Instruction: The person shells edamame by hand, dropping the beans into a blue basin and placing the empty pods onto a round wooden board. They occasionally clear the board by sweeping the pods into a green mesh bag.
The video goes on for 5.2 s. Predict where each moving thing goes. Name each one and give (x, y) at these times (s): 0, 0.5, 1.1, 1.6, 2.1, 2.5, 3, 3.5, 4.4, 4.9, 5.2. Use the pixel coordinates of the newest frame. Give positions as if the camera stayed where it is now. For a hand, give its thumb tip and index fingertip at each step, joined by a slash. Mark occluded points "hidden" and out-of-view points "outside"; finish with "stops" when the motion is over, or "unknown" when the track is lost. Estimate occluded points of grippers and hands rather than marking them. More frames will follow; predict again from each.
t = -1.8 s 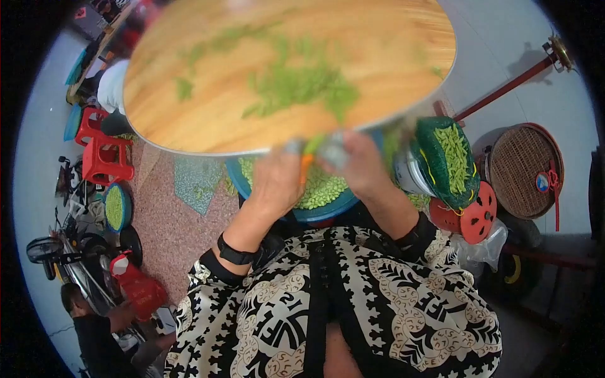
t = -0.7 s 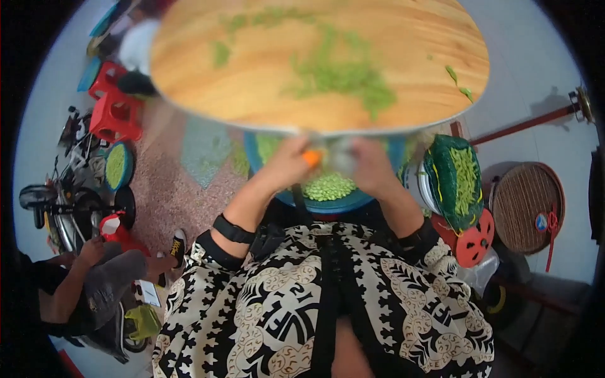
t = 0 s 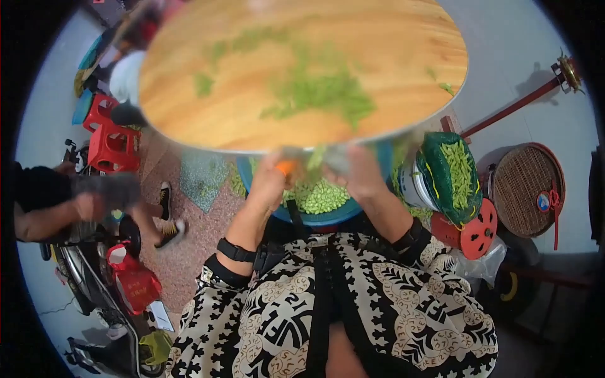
small bunch of green edamame pods: (316, 159) (323, 155) (325, 163) (325, 165) (329, 164) (324, 165) hidden hidden hidden hidden hidden
small bunch of green edamame pods: hidden hidden hidden hidden hidden hidden hidden hidden (297, 58) (333, 123) (330, 146)
left hand: (297, 158)/(304, 158) (319, 171)/(307, 171) (317, 176)/(316, 185) (318, 179)/(308, 172) (320, 174)/(314, 168) (307, 163)/(309, 161) (300, 168)/(301, 164) (305, 168)/(311, 167) (289, 64)/(286, 55) (336, 134)/(334, 122) (330, 156)/(331, 142)
right hand: (330, 158)/(324, 158) (329, 159)/(323, 162) (330, 174)/(323, 175) (326, 172)/(323, 171) (329, 176)/(327, 169) (325, 172)/(320, 169) (414, 177)/(417, 167) (412, 181)/(415, 178) (416, 189)/(415, 181) (355, 143)/(341, 141) (348, 159)/(339, 161)

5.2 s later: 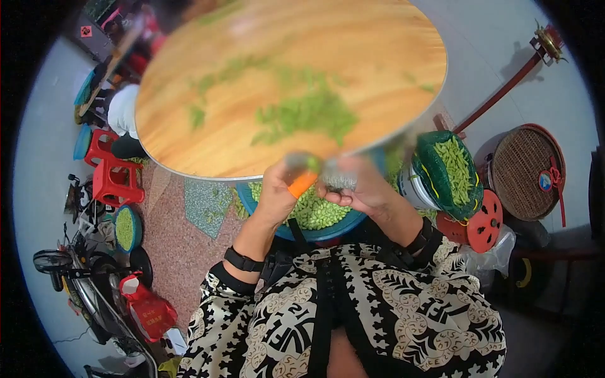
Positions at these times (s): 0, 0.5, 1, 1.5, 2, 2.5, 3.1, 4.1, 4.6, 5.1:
small bunch of green edamame pods: (314, 164) (304, 183) (300, 182) (307, 188) (307, 196) (309, 190) (312, 192) (307, 196) (307, 191) (308, 192)
left hand: (315, 174)/(315, 160) (300, 181)/(305, 174) (299, 182)/(295, 186) (307, 198)/(306, 197) (312, 205)/(308, 198) (311, 198)/(296, 200) (313, 204)/(299, 202) (310, 205)/(305, 196) (304, 201)/(301, 187) (305, 203)/(300, 191)
right hand: (332, 174)/(324, 177) (320, 182)/(312, 182) (316, 187)/(309, 179) (320, 190)/(316, 185) (316, 192)/(312, 186) (319, 197)/(317, 196) (319, 200)/(317, 198) (313, 202)/(313, 203) (318, 198)/(318, 200) (323, 197)/(320, 198)

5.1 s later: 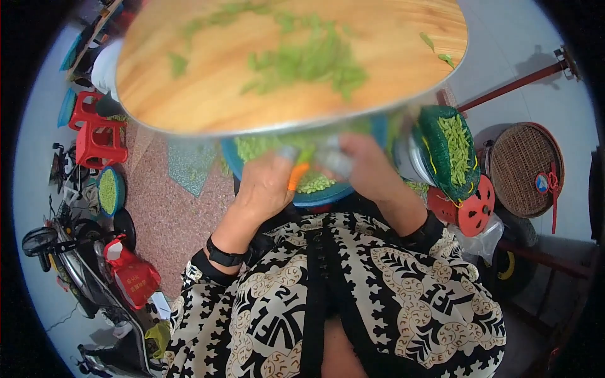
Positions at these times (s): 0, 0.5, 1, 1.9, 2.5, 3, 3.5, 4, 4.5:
left hand: (301, 168)/(296, 153) (292, 158)/(297, 164) (288, 147)/(305, 165) (300, 163)/(299, 159) (307, 161)/(306, 152) (310, 165)/(309, 156) (309, 165)/(303, 155) (304, 157)/(298, 156) (294, 165)/(299, 159)
right hand: (325, 163)/(320, 165) (312, 157)/(313, 161) (320, 152)/(315, 157) (316, 168)/(323, 165) (327, 146)/(323, 147) (325, 158)/(319, 157) (318, 161)/(318, 161) (324, 167)/(326, 160) (343, 153)/(340, 142)

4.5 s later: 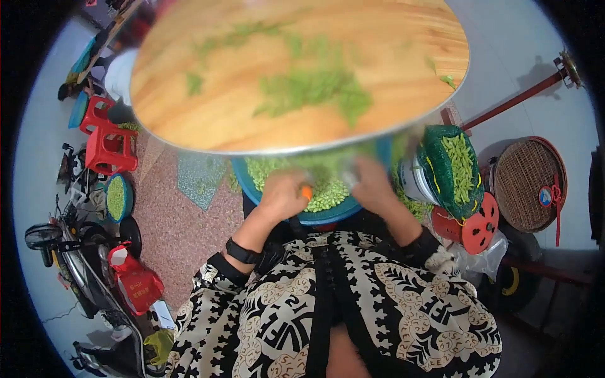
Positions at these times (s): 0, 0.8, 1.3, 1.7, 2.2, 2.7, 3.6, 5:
small bunch of green edamame pods: hidden (302, 76) (321, 149) (313, 158) (313, 163) (319, 169) (323, 175) (312, 182)
left hand: (301, 186)/(306, 180) (289, 80)/(291, 71) (320, 145)/(327, 134) (315, 162)/(317, 154) (314, 179)/(303, 175) (306, 191)/(299, 183) (327, 194)/(311, 186) (309, 176)/(312, 181)
right hand: (347, 176)/(344, 165) (422, 192)/(424, 185) (339, 157)/(327, 150) (337, 169)/(329, 164) (329, 177)/(325, 175) (327, 183)/(325, 179) (328, 184)/(326, 186) (322, 187)/(322, 189)

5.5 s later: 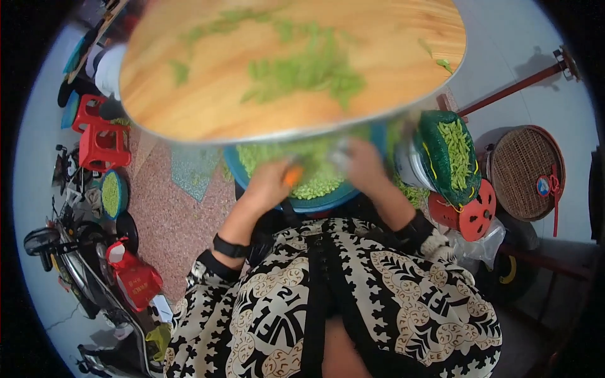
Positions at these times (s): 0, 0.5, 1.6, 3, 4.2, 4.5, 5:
small bunch of green edamame pods: hidden (353, 76) (307, 143) (307, 155) (306, 163) (310, 169) hidden
left hand: (297, 167)/(299, 158) (337, 71)/(342, 65) (298, 156)/(291, 144) (300, 156)/(300, 159) (300, 158)/(298, 159) (305, 170)/(304, 163) (292, 164)/(301, 155)
right hand: (332, 158)/(334, 153) (418, 170)/(417, 162) (318, 152)/(315, 155) (310, 165)/(313, 166) (317, 161)/(315, 155) (313, 168)/(312, 167) (366, 163)/(364, 154)

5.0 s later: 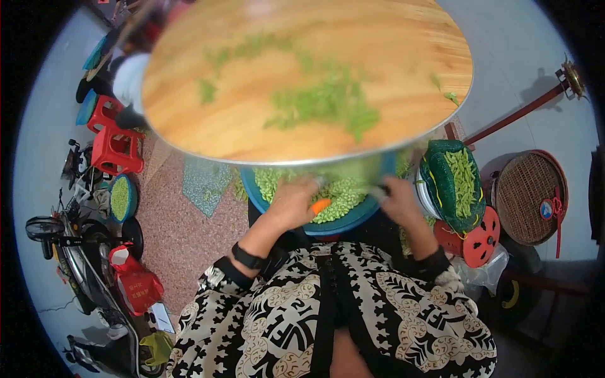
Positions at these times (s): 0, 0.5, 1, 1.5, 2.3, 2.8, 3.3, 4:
small bunch of green edamame pods: hidden (281, 97) (321, 155) (323, 168) (327, 176) (324, 186) (329, 191) (334, 189)
left hand: (308, 189)/(317, 181) (269, 104)/(276, 91) (313, 166)/(315, 148) (317, 183)/(301, 181) (325, 182)/(323, 187) (321, 191)/(325, 190) (325, 189)/(329, 188) (329, 194)/(320, 192)
right hand: (376, 192)/(375, 184) (417, 195)/(417, 188) (335, 170)/(328, 171) (329, 182)/(330, 186) (332, 187)/(329, 184) (332, 193)/(333, 189) (343, 187)/(338, 185) (341, 191)/(340, 191)

